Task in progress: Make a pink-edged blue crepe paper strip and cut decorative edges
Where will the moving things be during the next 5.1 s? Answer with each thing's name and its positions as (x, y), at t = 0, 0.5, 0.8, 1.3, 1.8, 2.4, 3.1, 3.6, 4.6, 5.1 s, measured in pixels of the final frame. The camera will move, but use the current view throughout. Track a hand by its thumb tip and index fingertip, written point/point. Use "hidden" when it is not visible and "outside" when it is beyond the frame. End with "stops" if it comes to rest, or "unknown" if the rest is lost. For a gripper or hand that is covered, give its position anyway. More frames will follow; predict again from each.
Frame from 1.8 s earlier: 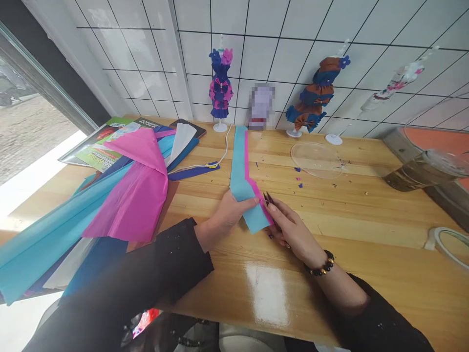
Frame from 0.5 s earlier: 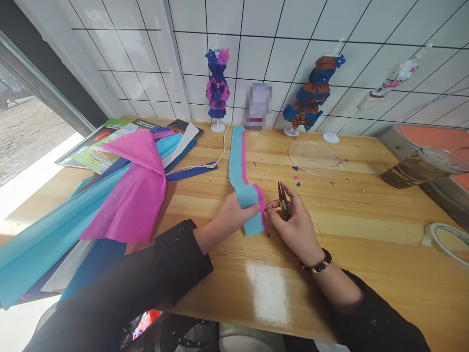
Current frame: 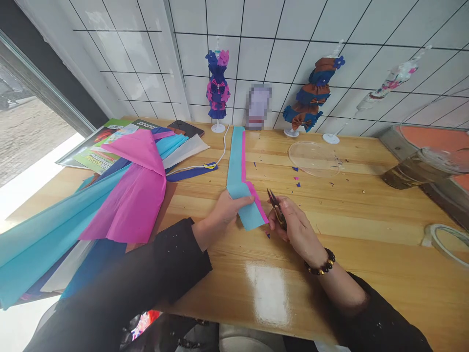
small black and gold thread snips: (276, 208) (270, 217) (267, 213) (267, 211) (265, 211) (267, 210) (265, 208) stops
left hand: (257, 198)/(253, 194) (255, 196)/(253, 192) (259, 200)/(255, 194) (264, 206)/(260, 196) (258, 200)/(254, 193) (262, 204)/(258, 192) stops
right hand: (282, 202)/(268, 205) (271, 205)/(269, 225) (269, 208)/(268, 222) (269, 206)/(266, 222) (266, 209)/(263, 217) (268, 206)/(267, 222) (269, 205)/(267, 221) stops

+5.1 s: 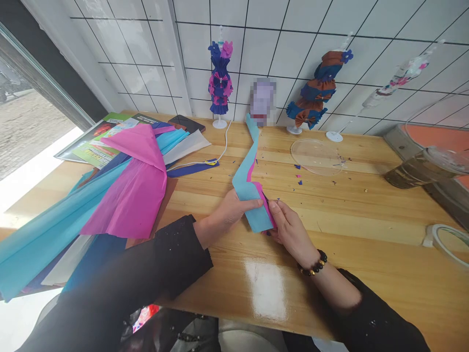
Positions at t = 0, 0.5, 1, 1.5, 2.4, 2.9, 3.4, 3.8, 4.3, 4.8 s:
left hand: (265, 203)/(264, 189) (256, 188)/(257, 188) (258, 194)/(255, 185) (263, 199)/(259, 189) (263, 198)/(258, 189) (267, 203)/(260, 191) stops
right hand: (270, 203)/(269, 215) (268, 208)/(266, 220) (269, 209)/(269, 223) (269, 207)/(268, 222) (271, 205)/(268, 222) (272, 202)/(260, 205) (272, 203)/(258, 202) (273, 202)/(258, 202) (273, 203)/(259, 206) (272, 203)/(260, 207)

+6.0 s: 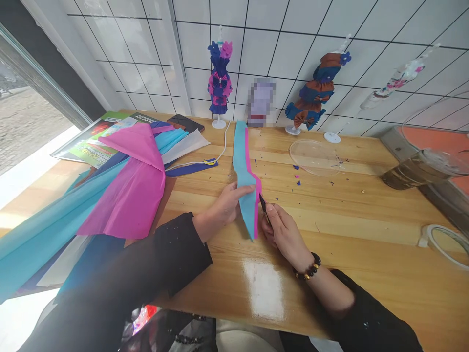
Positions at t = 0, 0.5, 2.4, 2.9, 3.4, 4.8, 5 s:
blue crepe paper strip with pink edge: (245, 181) (245, 181) (253, 181) stops
left hand: (256, 187)/(257, 188) (259, 189)/(259, 193) (268, 200)/(265, 198) (268, 200)/(265, 196) (269, 200)/(265, 196) (271, 201)/(266, 198) (265, 190)/(264, 192)
right hand: (268, 205)/(268, 222) (269, 204)/(270, 222) (275, 199)/(267, 224) stops

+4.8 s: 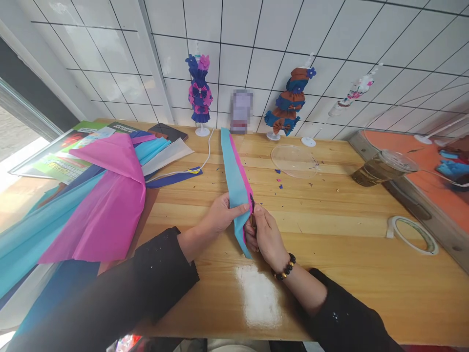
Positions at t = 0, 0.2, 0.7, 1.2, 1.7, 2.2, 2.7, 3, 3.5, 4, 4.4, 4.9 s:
left hand: (253, 208)/(249, 205) (247, 197)/(248, 199) (253, 196)/(249, 194) (254, 197)/(249, 194) (254, 197)/(250, 194) (254, 198)/(250, 194) (254, 198)/(250, 194) (254, 198)/(250, 195) (249, 192)/(248, 192) (250, 195)/(246, 195) (251, 197)/(247, 195) (250, 199)/(248, 193)
right hand: (257, 205)/(253, 225) (256, 205)/(254, 228) (258, 203)/(255, 225) (258, 202)/(255, 225) (257, 200)/(255, 222) (257, 199)/(255, 222) (257, 198)/(255, 221) (255, 196)/(253, 216) (256, 199)/(255, 225) (254, 199)/(251, 220) (255, 197)/(251, 218) (253, 195)/(253, 215)

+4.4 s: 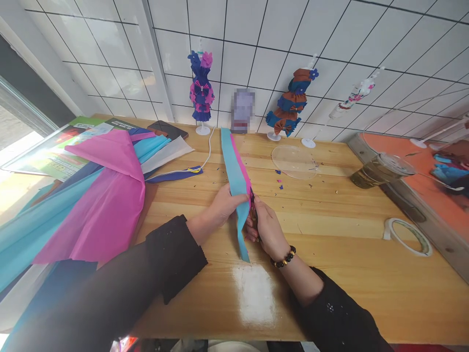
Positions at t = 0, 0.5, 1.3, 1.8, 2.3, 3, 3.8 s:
blue crepe paper strip with pink edge: (239, 190) (240, 191) (241, 190) (241, 190) (237, 188) (236, 189) (239, 212)
small black and gold thread snips: (254, 212) (254, 209) (254, 208) (254, 210) (261, 219) (264, 213) (268, 218)
right hand: (257, 198)/(252, 218) (255, 195)/(255, 216) (256, 196)/(255, 215) (255, 196)/(255, 215) (266, 207)/(260, 224) (244, 222)/(256, 223) (246, 234)/(259, 235)

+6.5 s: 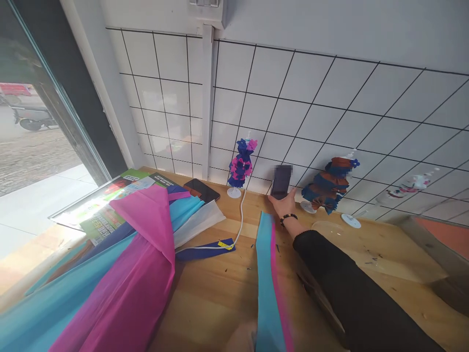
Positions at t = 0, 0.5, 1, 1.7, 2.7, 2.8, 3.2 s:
blue crepe paper strip with pink edge: hidden hidden (272, 335) (304, 330) (306, 331) (308, 335) (314, 331)
small black and gold thread snips: (309, 290) (309, 290) (309, 290) (319, 276) (309, 327) stops

